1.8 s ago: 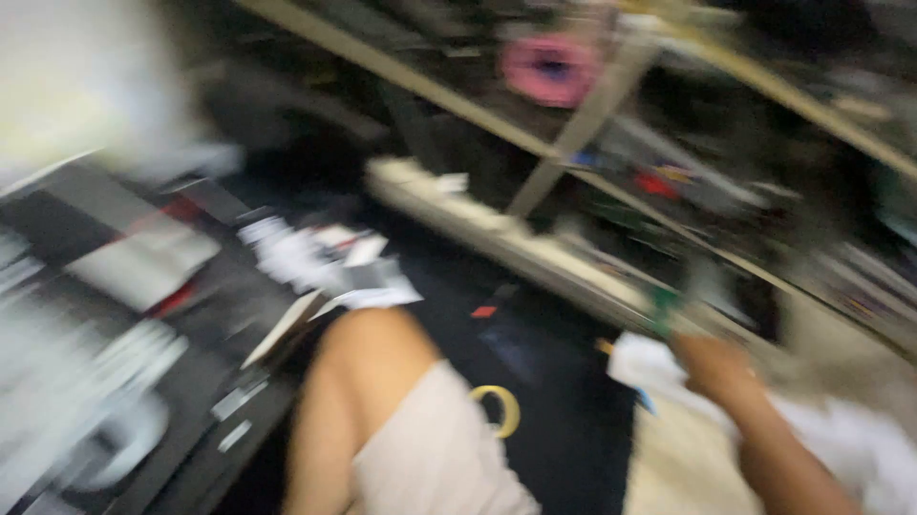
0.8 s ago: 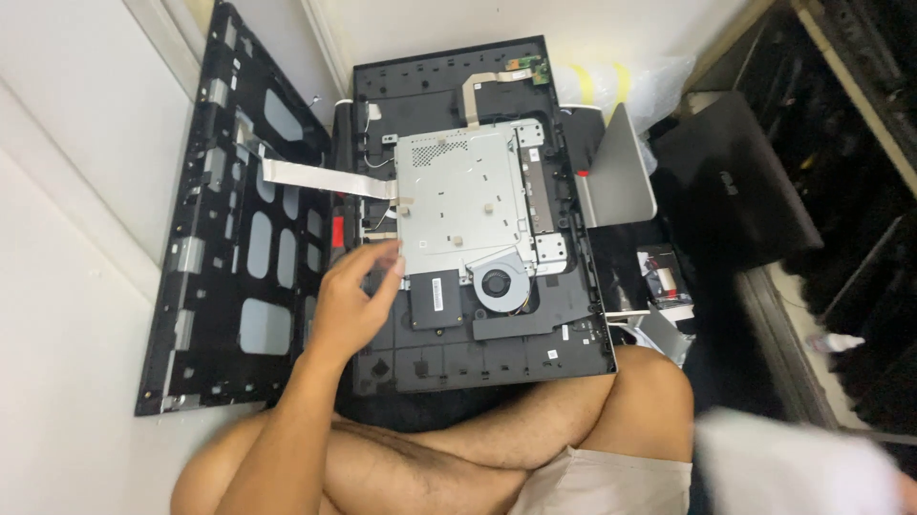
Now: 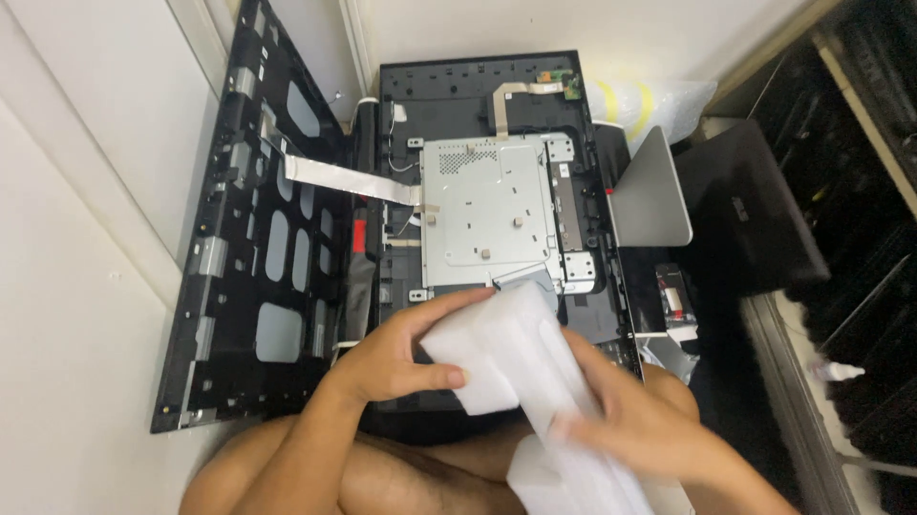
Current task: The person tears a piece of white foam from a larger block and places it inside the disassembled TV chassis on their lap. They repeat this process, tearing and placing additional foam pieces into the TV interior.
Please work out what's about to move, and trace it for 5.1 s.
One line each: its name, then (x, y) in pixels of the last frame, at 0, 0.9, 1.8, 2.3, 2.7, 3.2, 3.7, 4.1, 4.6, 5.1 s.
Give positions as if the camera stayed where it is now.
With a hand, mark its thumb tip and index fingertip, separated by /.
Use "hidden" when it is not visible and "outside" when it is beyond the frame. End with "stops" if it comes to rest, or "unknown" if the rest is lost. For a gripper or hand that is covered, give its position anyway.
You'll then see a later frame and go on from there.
long E-shaped white foam block: (559, 408) (583, 436) (609, 460) (610, 371) (591, 330) (493, 252) (569, 214) (607, 232) (563, 237) (526, 266)
left hand: (467, 377)/(486, 293) (570, 442)/(530, 342) (568, 408)/(527, 344) (506, 382)/(500, 302) (551, 449)/(526, 332) (492, 341)/(450, 277) (527, 373)/(483, 296) (548, 381)/(508, 316) (535, 393)/(496, 311) (527, 429)/(499, 324)
right hand: (554, 414)/(538, 329) (591, 453)/(584, 384) (590, 440)/(579, 324) (573, 275)/(591, 225) (592, 218)/(673, 164) (544, 460)/(548, 399) (544, 404)/(560, 363) (567, 426)/(586, 401) (571, 440)/(602, 402) (576, 475)/(598, 442)

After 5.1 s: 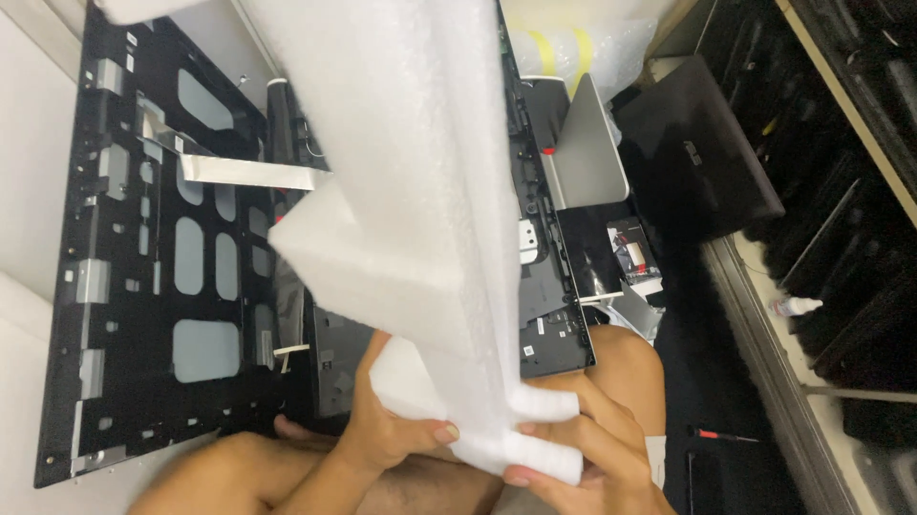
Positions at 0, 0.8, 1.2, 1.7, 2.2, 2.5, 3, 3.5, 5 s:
long E-shaped white foam block: (437, 250) (498, 203) (510, 188) (395, 162) (466, 209) (441, 218) (391, 236) (408, 247) (753, 318)
left hand: (451, 428)/(423, 315) (462, 381)/(433, 299) (459, 359)/(433, 290) (530, 320)/(472, 315) (566, 313)/(503, 300) (548, 311)/(496, 311) (554, 375)/(504, 321) (558, 348)/(537, 356) (808, 376)/(745, 373)
right hand: (503, 472)/(525, 433) (533, 401)/(541, 391) (508, 402)/(520, 381) (473, 400)/(520, 376) (495, 427)/(540, 402) (500, 435)/(525, 391) (541, 439)/(499, 459) (532, 479)/(511, 458) outside/(779, 511)

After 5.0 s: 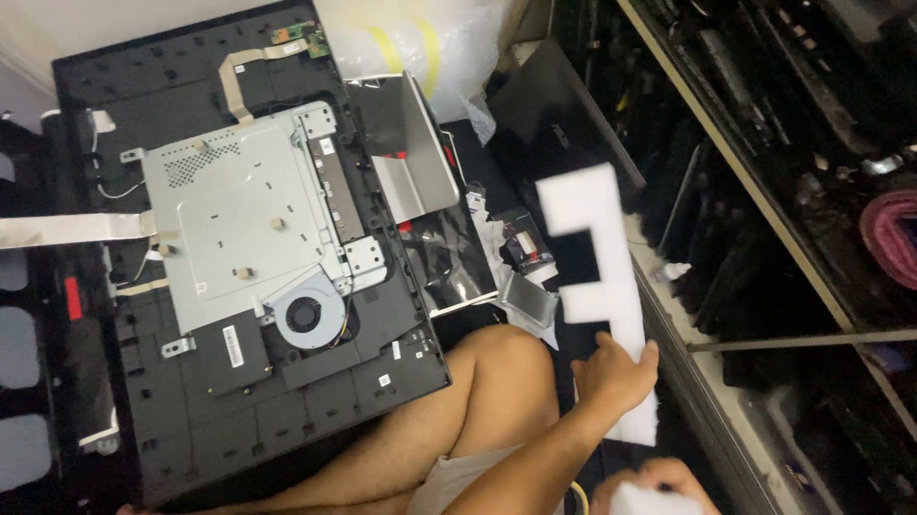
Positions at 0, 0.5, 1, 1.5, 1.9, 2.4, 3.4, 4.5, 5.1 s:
long E-shaped white foam block: (613, 293) (558, 328) stops
small white foam piece: (652, 502) (423, 357) (207, 411) (243, 418) (277, 431) (303, 459) (179, 411) (302, 347) (534, 285)
left hand: (657, 345)/(611, 349) (422, 475)/(409, 466) (204, 426)/(189, 383) (223, 441)/(232, 396) (246, 449)/(276, 411) (271, 495)/(273, 416) (155, 439)/(142, 373) (188, 390)/(124, 360) (234, 392)/(189, 336)
right hand: (664, 512)/(641, 484) (422, 389)/(424, 326) (221, 408)/(246, 404) (248, 427)/(262, 413) (290, 430)/(312, 440) (308, 466)/(323, 426) (185, 412)/(187, 377) (317, 360)/(329, 314) (530, 301)/(541, 274)

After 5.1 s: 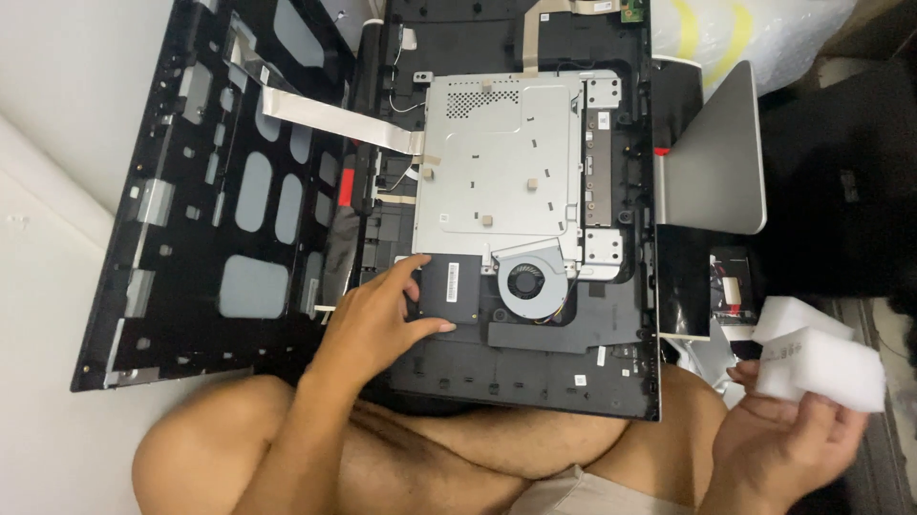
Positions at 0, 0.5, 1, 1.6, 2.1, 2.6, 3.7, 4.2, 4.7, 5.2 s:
small white foam piece: (821, 369) (764, 338) (726, 378) (478, 374) (473, 380) (472, 373) (473, 367) (474, 367) (485, 370) (517, 414)
left hand: (447, 330)/(427, 262) (459, 319)/(438, 266) (453, 322)/(430, 262) (480, 394)/(466, 336) (462, 391)/(453, 345) (467, 383)/(458, 346) (470, 375)/(457, 352) (479, 370)/(460, 346) (488, 374)/(481, 366) (512, 407)/(504, 419)
right hand: (811, 386)/(831, 359) (765, 352)/(772, 333) (718, 388)/(771, 354) (491, 389)/(506, 338) (478, 388)/(479, 359) (482, 385)/(488, 336) (482, 387)/(493, 328) (474, 388)/(477, 367) (498, 404)/(500, 342) (536, 423)/(530, 382)

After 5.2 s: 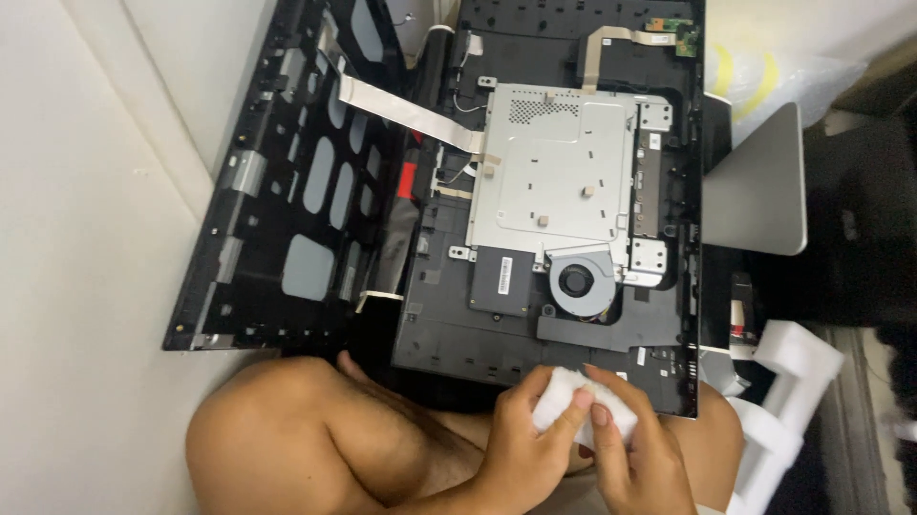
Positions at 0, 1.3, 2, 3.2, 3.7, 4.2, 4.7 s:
small white foam piece: (585, 402) (552, 385) (571, 364) (814, 502) outside outside (752, 375)
left hand: (585, 395)/(572, 406) (554, 389)/(553, 378) (552, 359)/(540, 349) (878, 511)/(852, 502) (826, 475)/(834, 504) (845, 487)/(823, 420) (598, 399)/(584, 416)
right hand: (602, 412)/(593, 375) (579, 378)/(557, 368) (607, 379)/(619, 338) (796, 510)/(796, 465) outside/(839, 491) outside (754, 403)/(757, 364)

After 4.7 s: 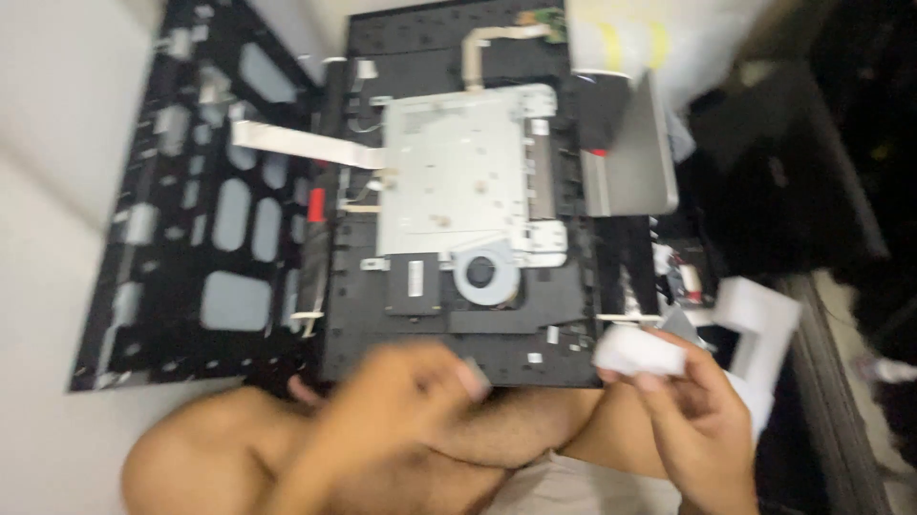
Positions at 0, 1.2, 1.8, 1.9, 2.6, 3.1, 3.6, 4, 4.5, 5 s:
small white foam piece: (640, 352) (368, 290) (364, 286) (365, 285) (367, 284) (369, 283) (363, 280) (349, 277) (400, 356) (431, 360)
left hand: (476, 389)/(472, 407) (355, 295)/(349, 271) (348, 287)/(349, 270) (349, 287)/(348, 269) (364, 292)/(361, 267) (369, 287)/(363, 264) (363, 293)/(356, 262) (354, 302)/(339, 257) (405, 386)/(418, 314) (428, 395)/(413, 317)
right hand: (641, 379)/(646, 340) (419, 313)/(416, 286) (423, 310)/(422, 289) (422, 309)/(421, 289) (419, 309)/(419, 290) (419, 308)/(422, 290) (419, 308)/(422, 291) (421, 311)/(421, 286) (420, 351)/(413, 325) (458, 382)/(460, 350)

